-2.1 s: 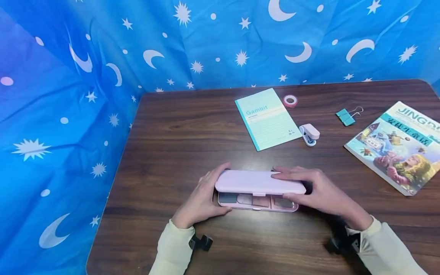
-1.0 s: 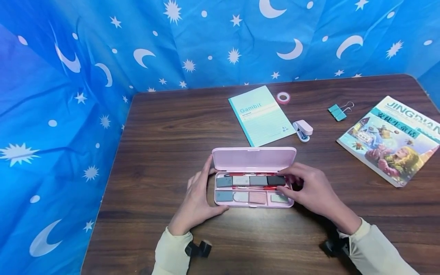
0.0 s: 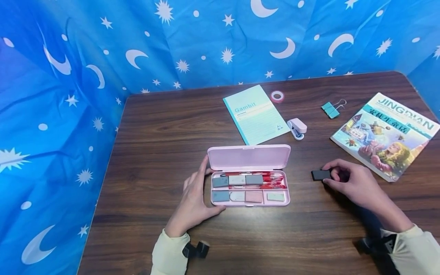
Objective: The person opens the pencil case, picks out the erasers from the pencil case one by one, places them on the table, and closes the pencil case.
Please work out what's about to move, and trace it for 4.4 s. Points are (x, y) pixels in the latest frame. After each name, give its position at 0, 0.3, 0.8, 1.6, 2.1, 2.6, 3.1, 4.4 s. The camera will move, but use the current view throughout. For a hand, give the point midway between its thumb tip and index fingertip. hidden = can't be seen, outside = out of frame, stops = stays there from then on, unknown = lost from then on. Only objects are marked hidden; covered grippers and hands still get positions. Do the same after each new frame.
gray eraser: (254, 180) (254, 180) (254, 179) (293, 171) (297, 174) stops
white rectangular eraser: (236, 180) (236, 180) (236, 180) (236, 180) (236, 180) (236, 180) (236, 180) (325, 188)
right hand: (326, 174) (323, 172) (264, 181) (298, 174) (303, 174) (285, 174) (245, 182) (330, 188)

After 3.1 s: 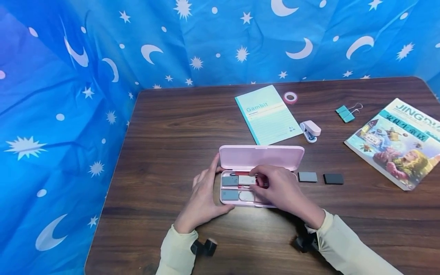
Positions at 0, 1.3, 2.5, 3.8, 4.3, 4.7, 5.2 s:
white rectangular eraser: (247, 180) (337, 193) stops
blue-gray eraser: (230, 180) (230, 180) (230, 181) (312, 190) (311, 191) hidden hidden
right hand: (255, 182) (343, 193) (240, 182) (320, 191) (315, 191) (296, 200) (293, 198)

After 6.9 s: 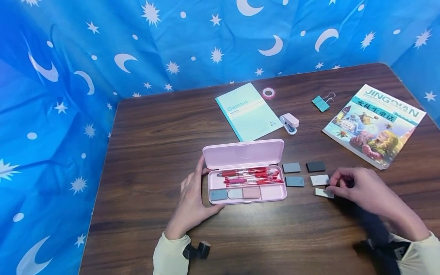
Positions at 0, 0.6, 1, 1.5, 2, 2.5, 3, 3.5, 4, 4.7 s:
pink eraser: (252, 192) (252, 192) (250, 193) (250, 193) (251, 195) (295, 194) (299, 196) stops
right hand: (330, 187) (261, 190) (258, 193) (258, 193) (259, 194) (302, 190) (307, 192) (259, 191) (248, 194) (254, 192)

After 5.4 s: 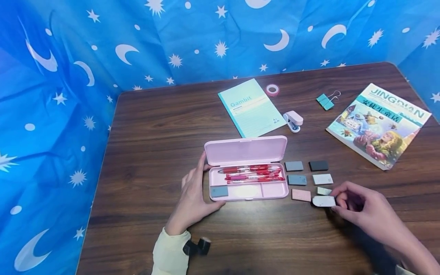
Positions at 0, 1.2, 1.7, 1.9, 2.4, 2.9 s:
right hand: (334, 202) (255, 194) (234, 192) (232, 193) (228, 190) unknown

